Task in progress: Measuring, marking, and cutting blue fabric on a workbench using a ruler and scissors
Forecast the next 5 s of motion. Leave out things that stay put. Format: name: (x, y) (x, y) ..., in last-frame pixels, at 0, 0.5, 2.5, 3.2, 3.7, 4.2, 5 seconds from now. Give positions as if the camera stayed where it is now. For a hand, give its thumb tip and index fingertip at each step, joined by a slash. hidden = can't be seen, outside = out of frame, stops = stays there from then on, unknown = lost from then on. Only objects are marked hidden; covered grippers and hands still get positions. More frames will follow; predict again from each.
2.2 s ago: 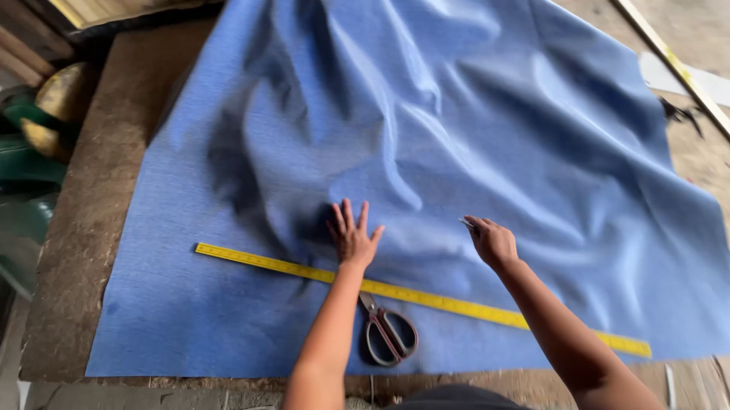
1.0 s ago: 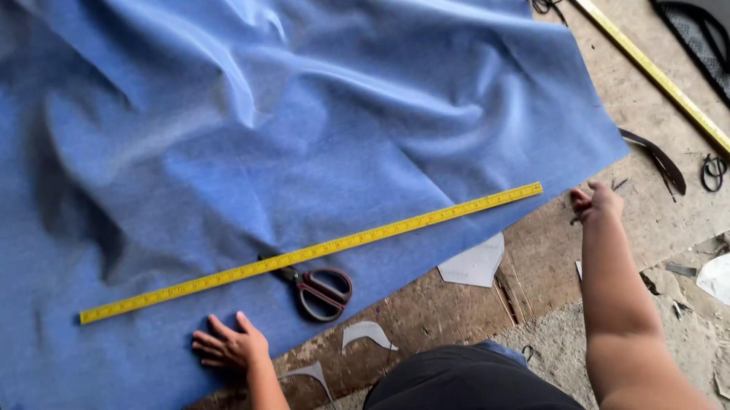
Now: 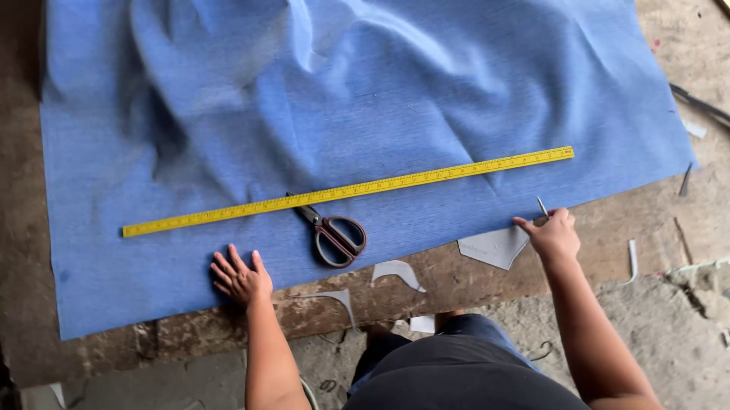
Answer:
large blue fabric sheet: (342, 125) (349, 111) (349, 111) (223, 193) (289, 142) stops
yellow ruler: (354, 190) (354, 190) hidden (290, 271) (197, 326) (94, 387) (94, 387)
silver pen: (543, 208) (509, 242) hidden (345, 274) hidden hidden (224, 334)
left hand: (253, 252)/(229, 244) (252, 263)/(216, 261) (94, 306)/(71, 302) (85, 331)/(93, 325) (112, 392)/(120, 391) outside outside
right hand: (514, 217)/(552, 216) (474, 245)/(518, 243) unknown

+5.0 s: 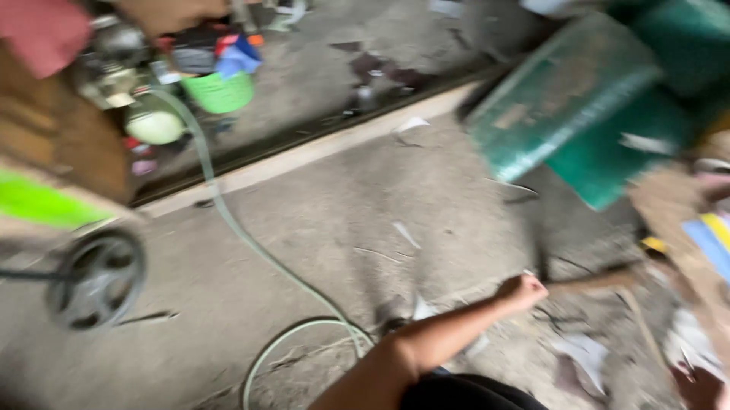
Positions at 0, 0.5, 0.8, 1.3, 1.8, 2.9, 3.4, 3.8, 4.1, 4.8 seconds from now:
yellow ruler: (719, 231) (719, 231) outside outside outside outside outside outside outside outside
scissors with dark red handles: (713, 177) (713, 177) (713, 177) outside outside stops
silver pen: (688, 364) outside outside outside outside outside outside outside outside outside
left hand: (547, 291)/(544, 297) (679, 309)/(683, 310) (713, 242)/(726, 225) outside outside outside outside outside outside outside
right hand: (661, 353)/(668, 367) outside outside outside outside outside outside outside outside outside

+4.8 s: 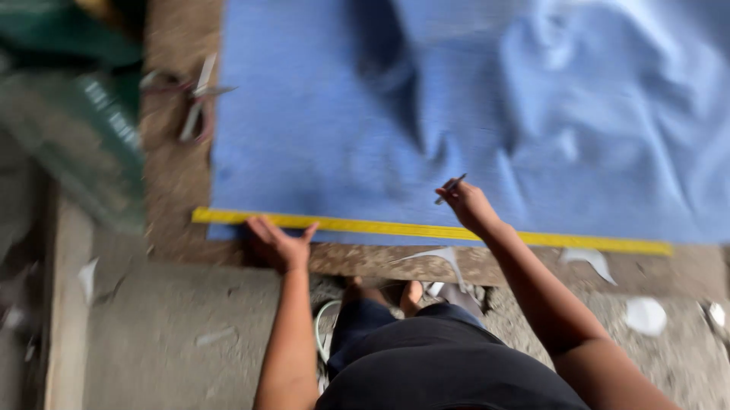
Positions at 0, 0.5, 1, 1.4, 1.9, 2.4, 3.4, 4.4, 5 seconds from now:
yellow ruler: (428, 231) (377, 228) (297, 218) (321, 218) (417, 233) (406, 234) (407, 236) (416, 233) (455, 194)
silver pen: (451, 189) (290, 172) (228, 189) (256, 195) (547, 231) (589, 238) (675, 252) (673, 254) (564, 217)
left hand: (318, 221)/(258, 213) (320, 224)/(259, 216) (321, 222)/(260, 213) (318, 220)/(256, 212) (310, 224)/(250, 218) (313, 226)/(254, 218) (297, 225)/(243, 216) (300, 222)/(247, 215) (240, 176)/(213, 171)
right hand: (436, 191)/(441, 189) (295, 180)/(281, 175) (221, 197)/(218, 194) (248, 206)/(252, 203) (528, 233)/(524, 230) (432, 242)/(430, 247) (652, 247)/(652, 247) (655, 250)/(653, 249) (540, 226)/(544, 219)

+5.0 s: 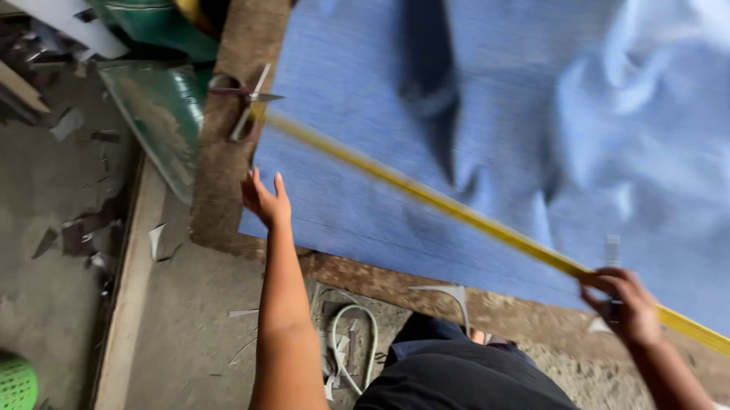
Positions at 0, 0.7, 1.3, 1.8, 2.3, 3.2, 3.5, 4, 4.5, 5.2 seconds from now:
large blue fabric sheet: (502, 148) (502, 148) (502, 148) (502, 148) (502, 148) (664, 201) (672, 205) (695, 208) (694, 206) (646, 192)
yellow ruler: (490, 227) outside outside stops
scissors with dark red handles: (245, 98) (242, 109) (530, 252) outside outside outside outside outside (702, 347) (642, 332)
silver pen: (614, 279) outside outside stops
narrow blue fabric strip: hidden hidden hidden hidden hidden hidden hidden hidden (712, 370) (624, 337)
left hand: (277, 174)/(253, 166) (249, 127)/(232, 129) (500, 281)/(522, 271) outside (653, 339)/(656, 338) (662, 325)/(655, 327) (663, 326)/(655, 329) (682, 338)/(677, 340) (701, 358)/(693, 358) (556, 295)/(545, 298)
right hand: (582, 283)/(587, 276) outside outside outside/(725, 291) outside outside outside outside/(729, 364) (671, 355)/(665, 341) (616, 336)/(617, 328)

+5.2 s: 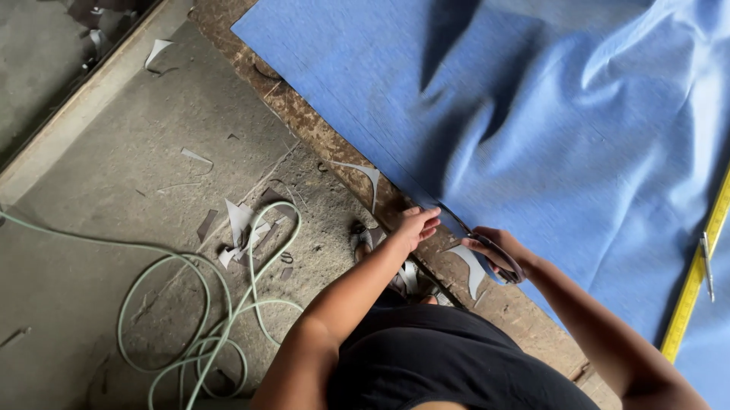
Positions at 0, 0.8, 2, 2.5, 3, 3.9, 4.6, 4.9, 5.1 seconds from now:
large blue fabric sheet: (547, 137) (501, 126) stops
scissors with dark red handles: (481, 243) (427, 194) (341, 99) (299, 54) outside outside outside outside outside
narrow blue fabric strip: (468, 241) (433, 233) (352, 152) (348, 160) (345, 166) (275, 201) stops
left hand: (445, 211)/(436, 213) (432, 225)/(426, 225) (374, 232)/(369, 232) unknown
right hand: (463, 240)/(469, 244) (398, 185)/(410, 185) (310, 91)/(332, 98) (265, 45)/(288, 57) outside outside outside outside (702, 320)/(720, 314)

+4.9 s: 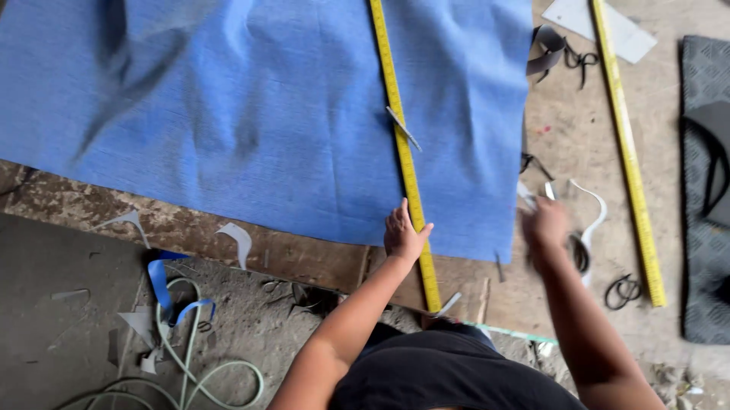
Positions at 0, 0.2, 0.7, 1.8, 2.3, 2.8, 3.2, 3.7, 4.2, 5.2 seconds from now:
large blue fabric sheet: (285, 114) (285, 114) (285, 114) (393, 114) (398, 128) (378, 82) (378, 82) (378, 82) (213, 52) outside
yellow ruler: (399, 131) (408, 119) (386, 122) (364, 169) (364, 169) (347, 127) (363, 143) (252, 160) stops
silver pen: (404, 129) (404, 129) (442, 123) (557, 126) (466, 245) (446, 197) (381, 166) (266, 147) (199, 61) (193, 43)
left hand: (430, 228)/(405, 200) (434, 236)/(412, 206) (417, 235)/(404, 227) (402, 249)/(392, 234) (406, 258)/(373, 236) (362, 273)/(349, 254) (229, 291)/(222, 279) (115, 252)/(111, 241) (29, 150)/(28, 143) outside
right hand: (521, 213)/(527, 200) (448, 165)/(456, 153) (448, 127)/(442, 120) (533, 127)/(557, 111) (457, 240)/(470, 220) (435, 205)/(447, 185) (377, 156)/(381, 151) (254, 141)/(266, 133) (181, 55)/(212, 38) (195, 34)/(205, 27)

